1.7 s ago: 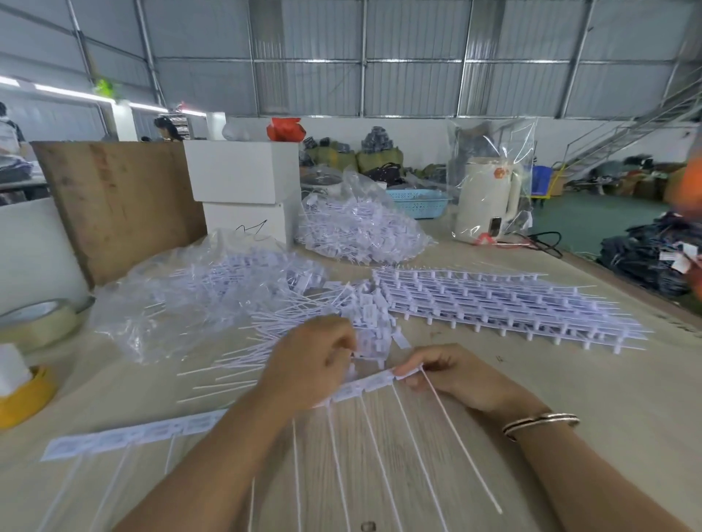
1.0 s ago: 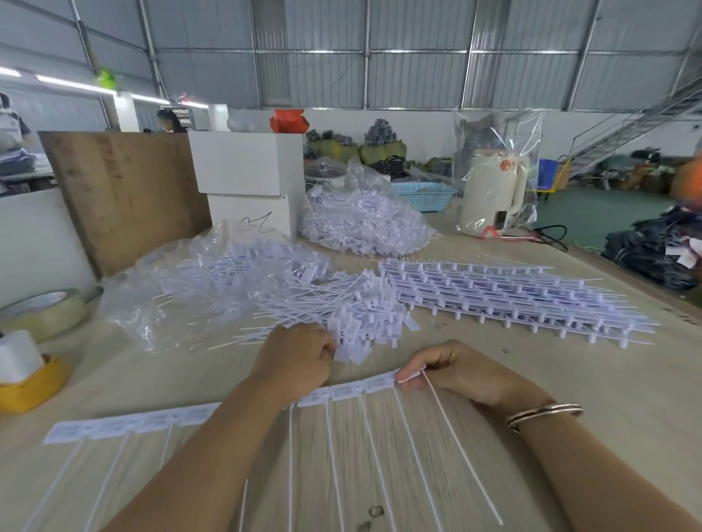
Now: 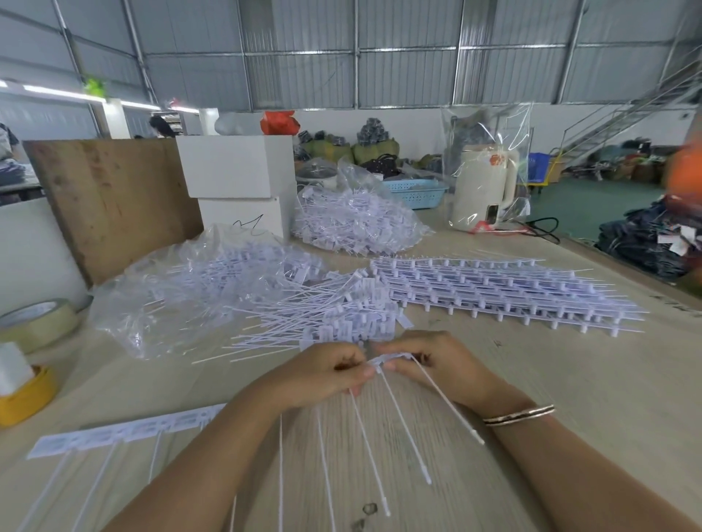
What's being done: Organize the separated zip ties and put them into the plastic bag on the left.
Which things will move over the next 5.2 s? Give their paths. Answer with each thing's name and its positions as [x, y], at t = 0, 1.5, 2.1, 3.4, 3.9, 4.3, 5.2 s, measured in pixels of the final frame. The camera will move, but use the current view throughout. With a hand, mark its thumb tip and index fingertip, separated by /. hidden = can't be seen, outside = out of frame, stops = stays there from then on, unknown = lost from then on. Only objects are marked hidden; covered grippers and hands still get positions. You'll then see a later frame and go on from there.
row of white zip ties: [216, 415] [216, 415] [257, 385] [247, 383] [241, 386] [247, 384] [257, 385]
white tagged zip tie: hidden [432, 404] [444, 431] stops
white tagged zip tie: hidden hidden hidden [414, 331] [429, 387] [431, 425] [431, 425]
left hand: [376, 368]/[368, 382] [352, 365]/[361, 367] [376, 348]/[382, 344] [377, 367]/[365, 370] [363, 364]/[361, 368] [363, 352]/[372, 344] [370, 355]/[365, 368]
right hand: [383, 362]/[372, 345] [421, 356]/[387, 345] [393, 357]/[376, 338] [387, 351]/[387, 362] [405, 340]/[389, 327] [422, 345]/[394, 348] [384, 354]/[382, 339]

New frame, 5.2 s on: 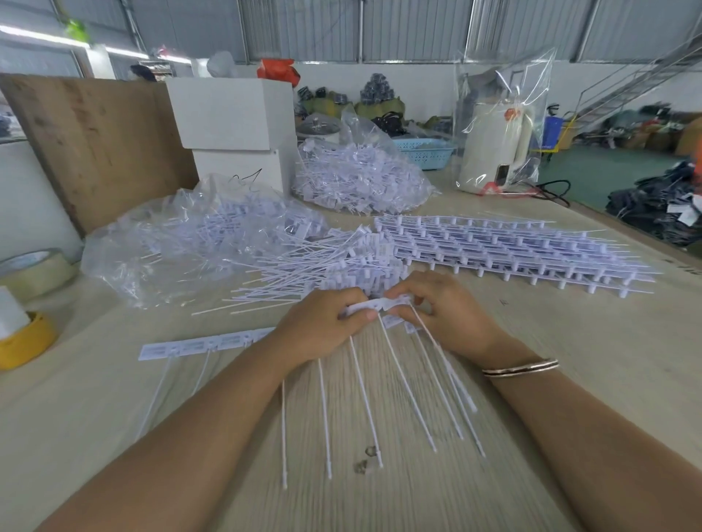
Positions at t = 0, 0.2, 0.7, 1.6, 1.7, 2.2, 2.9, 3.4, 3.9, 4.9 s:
row of white zip ties: [259, 337] [257, 335] [248, 337] [254, 342] [244, 344] [244, 341] [247, 332] [272, 305] [291, 314] [285, 293]
white tagged zip tie: hidden [432, 314] [422, 339] hidden hidden hidden hidden hidden hidden hidden
left hand: [374, 310]/[369, 322] [376, 311]/[372, 324] [369, 313]/[363, 309] [373, 305]/[374, 292] [370, 293]/[362, 294] [370, 312]/[352, 322] [364, 309]/[345, 320] [337, 312]/[360, 289] [369, 300]/[380, 279] [380, 295]/[369, 304]
right hand: [388, 309]/[386, 295] [387, 305]/[385, 299] [407, 298]/[391, 283] [386, 308]/[380, 300] [392, 299]/[388, 296] [386, 305]/[380, 302] [413, 286]/[400, 281] [433, 301]/[404, 306] [389, 310]/[371, 302] [443, 257]/[438, 278]

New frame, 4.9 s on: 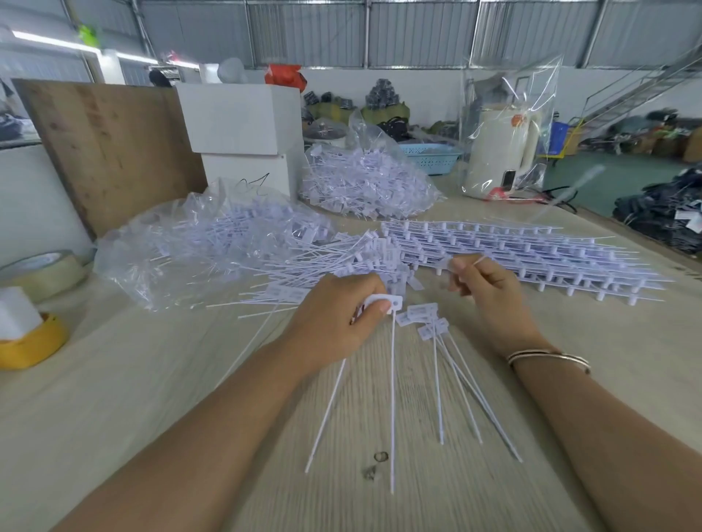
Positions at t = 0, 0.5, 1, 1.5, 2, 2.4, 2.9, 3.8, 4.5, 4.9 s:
row of white zip ties: [294, 296] [285, 309] [297, 315] [373, 303] [370, 298] [367, 300] [360, 295] [373, 303] [357, 290] [374, 301]
white tagged zip tie: [516, 234] [445, 356] hidden hidden hidden hidden hidden hidden hidden hidden
white tagged zip tie: hidden hidden hidden [426, 351] [431, 289] [512, 244] hidden hidden hidden hidden
left hand: [389, 299]/[378, 309] [358, 302]/[377, 284] [364, 309]/[376, 294] [372, 289]/[363, 310] [387, 299]/[366, 305] [374, 291]/[365, 308] [352, 294]/[367, 270] [377, 299]/[365, 310] [339, 287]/[358, 287] [364, 301]/[382, 269]
right hand: [452, 262]/[446, 283] [437, 310]/[402, 299] [439, 301]/[408, 287] [406, 298]/[391, 285] [396, 294]/[393, 309] [443, 254]/[433, 286] [438, 313]/[401, 313] [396, 301]/[385, 294] [432, 309]/[393, 298] [408, 308]/[380, 282]

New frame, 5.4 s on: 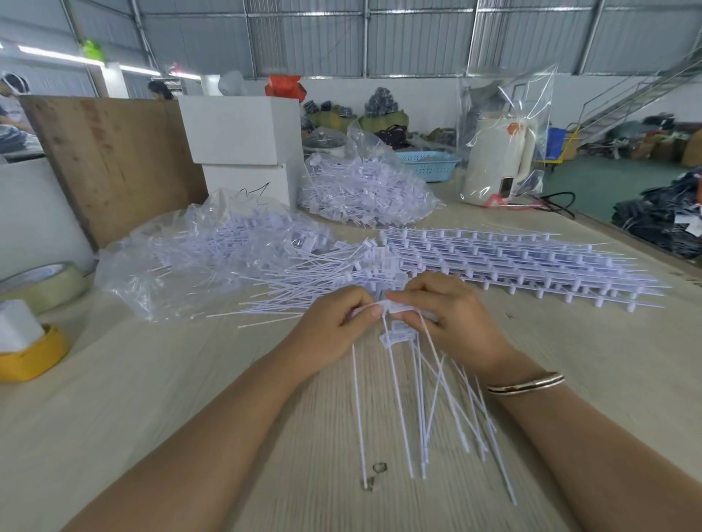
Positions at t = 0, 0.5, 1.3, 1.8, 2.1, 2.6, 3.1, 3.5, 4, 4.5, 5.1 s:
row of white zip ties: [373, 306] [371, 309] [376, 311] [355, 322] [331, 298] [367, 312] [378, 307] [378, 297] [367, 301] [369, 303] hidden
white tagged zip tie: [439, 364] [437, 298] [433, 297] [426, 298] [413, 299] hidden hidden hidden hidden hidden hidden
white tagged zip tie: hidden hidden hidden hidden hidden hidden hidden [436, 347] [434, 296] [399, 355] hidden
left hand: [378, 309]/[372, 323] [384, 307]/[374, 320] [377, 308]/[373, 325] [368, 312]/[366, 325] [335, 294]/[343, 302] [363, 307]/[363, 307] [380, 300]/[377, 302] [376, 299]/[367, 304] [379, 304]/[369, 302] [378, 304]/[380, 301] [406, 317]/[361, 356]
right hand: [394, 308]/[388, 290] [397, 299]/[385, 296] [392, 298]/[385, 311] [382, 304]/[380, 328] [407, 299]/[390, 288] [426, 311]/[383, 305] [386, 304]/[383, 298] [395, 299]/[389, 287] [391, 298]/[386, 302] [409, 306]/[390, 294] [437, 298]/[420, 297]

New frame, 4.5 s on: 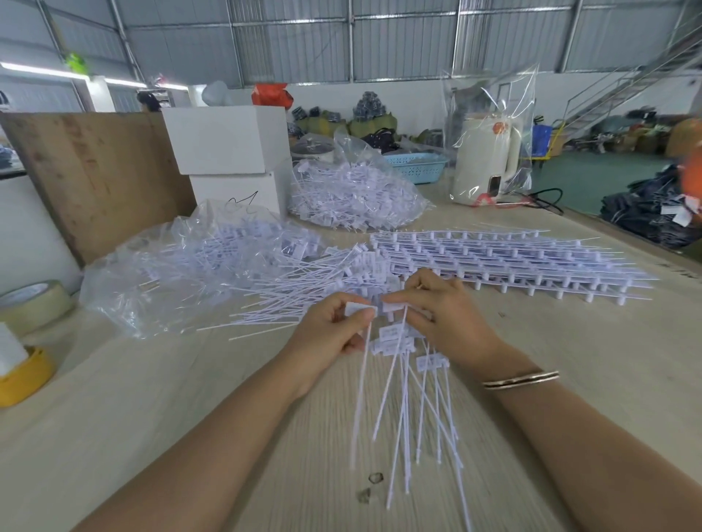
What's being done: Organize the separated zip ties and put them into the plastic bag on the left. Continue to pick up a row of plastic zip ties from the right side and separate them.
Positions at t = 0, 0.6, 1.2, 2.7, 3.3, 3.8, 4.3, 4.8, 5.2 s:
row of white zip ties: hidden hidden hidden hidden hidden [541, 280] [541, 259] [528, 284] [541, 290]
bunch of white zip ties: [419, 395] [412, 388] [384, 352] hidden hidden hidden hidden hidden hidden
left hand: [370, 310]/[372, 306] [398, 321]/[355, 364] [401, 356]/[370, 355] [422, 272]/[434, 268] [445, 258]/[452, 244] [442, 288]/[460, 278] [439, 230]/[451, 230] [426, 248]/[428, 264] [472, 269]/[460, 285]
right hand: [402, 310]/[381, 299] [429, 301]/[412, 300] [435, 355]/[405, 364] [464, 298]/[440, 298] [467, 295]/[449, 293] [456, 277]/[463, 265] [475, 280]/[507, 228] [481, 281]/[471, 267] [488, 274]/[468, 272]

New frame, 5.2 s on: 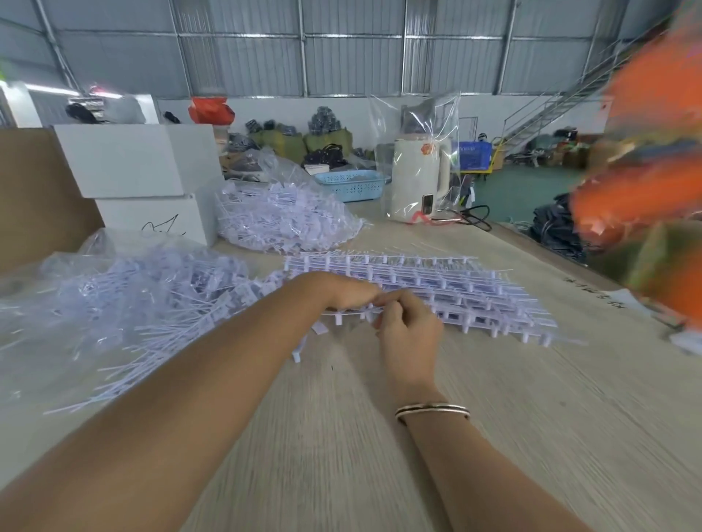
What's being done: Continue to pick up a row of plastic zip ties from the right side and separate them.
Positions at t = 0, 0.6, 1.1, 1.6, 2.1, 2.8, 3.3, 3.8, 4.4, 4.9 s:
row of white zip ties: [452, 315] [442, 319] [333, 293] [194, 311] [177, 389] [106, 445] [74, 452] [73, 450] [74, 449] [109, 438]
white tagged zip tie: hidden hidden hidden hidden hidden hidden [352, 448] [364, 401] [344, 465] [331, 457]
left hand: [386, 297]/[379, 313] [291, 271]/[322, 326] [287, 235]/[305, 235] [241, 233]/[251, 248] [253, 332]/[252, 351] [297, 387]/[289, 403] [277, 399]/[280, 403] [278, 402]/[281, 394] [270, 391]/[285, 373] [274, 374]/[267, 391]
right hand: [393, 306]/[373, 304] [377, 291]/[355, 274] [257, 351]/[262, 263] [386, 271]/[352, 264] [346, 312]/[341, 303] [289, 385]/[282, 381] [282, 399]/[279, 393] [284, 383]/[291, 397] [288, 391]/[284, 391] [301, 366]/[281, 363]

